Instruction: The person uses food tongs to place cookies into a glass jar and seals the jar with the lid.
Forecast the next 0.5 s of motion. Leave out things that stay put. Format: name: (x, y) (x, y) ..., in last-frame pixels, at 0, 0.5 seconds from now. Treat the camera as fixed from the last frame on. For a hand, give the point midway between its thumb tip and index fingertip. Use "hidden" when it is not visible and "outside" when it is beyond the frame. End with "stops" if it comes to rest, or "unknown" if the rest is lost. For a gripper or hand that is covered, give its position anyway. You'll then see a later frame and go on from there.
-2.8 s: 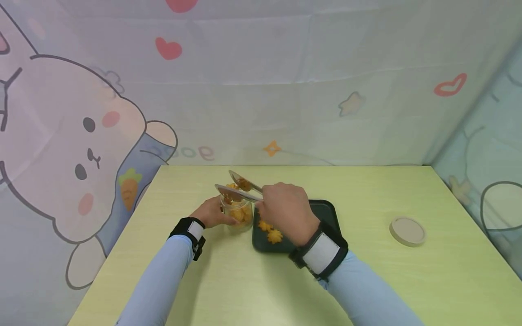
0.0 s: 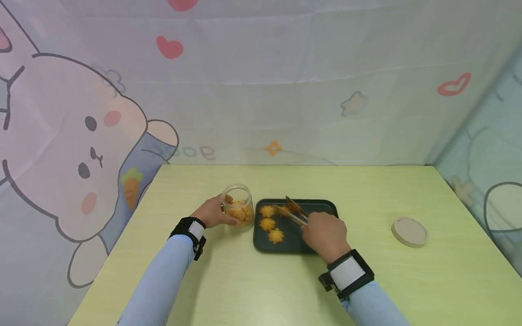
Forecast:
orange flower-shaped cookie: (284, 210) (295, 209)

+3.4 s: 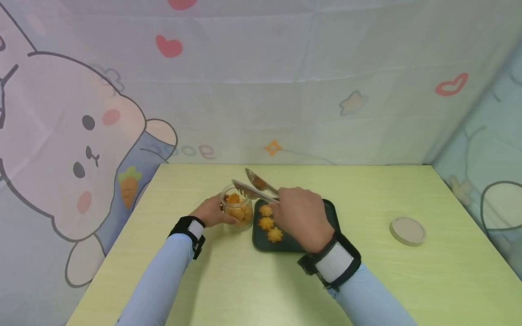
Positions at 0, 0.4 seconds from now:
metal food tongs: (272, 195) (285, 200)
right hand: (284, 205) (297, 211)

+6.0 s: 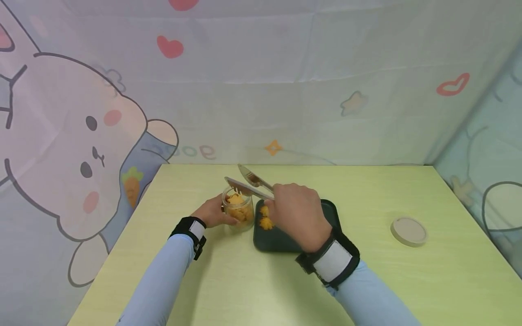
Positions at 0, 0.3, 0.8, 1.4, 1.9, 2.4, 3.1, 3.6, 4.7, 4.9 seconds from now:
metal food tongs: (265, 191) (277, 189) (291, 197) (292, 216) (286, 228) (287, 229) (294, 228) (300, 225) (278, 192) (268, 193)
orange flower-shaped cookie: (267, 223) (267, 223) (267, 223) (267, 223) (269, 220) (270, 219) (276, 219) (280, 214) (252, 180) (242, 182)
right hand: (280, 202) (289, 201) (302, 208) (304, 227) (299, 235) (299, 237) (307, 237) (311, 233) (292, 203) (284, 203)

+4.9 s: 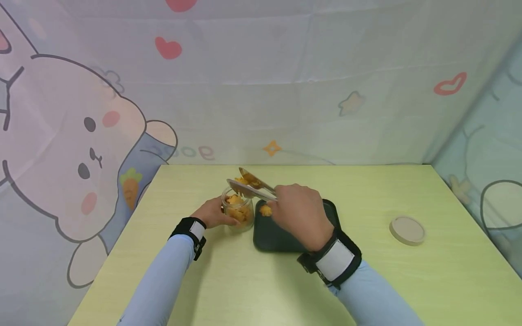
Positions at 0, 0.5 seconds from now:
orange flower-shaped cookie: (241, 182) (234, 199)

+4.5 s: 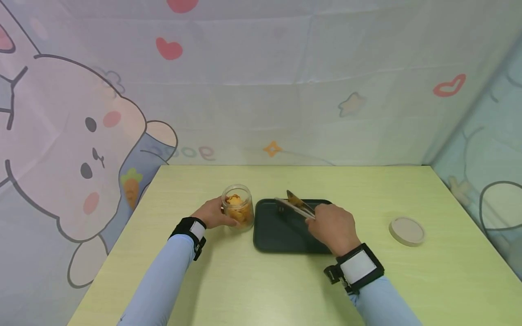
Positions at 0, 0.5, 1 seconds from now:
metal food tongs: (308, 211) (305, 204) (297, 196)
orange flower-shaped cookie: (290, 201) (283, 193) (273, 186)
right hand: (316, 221) (314, 213) (308, 206)

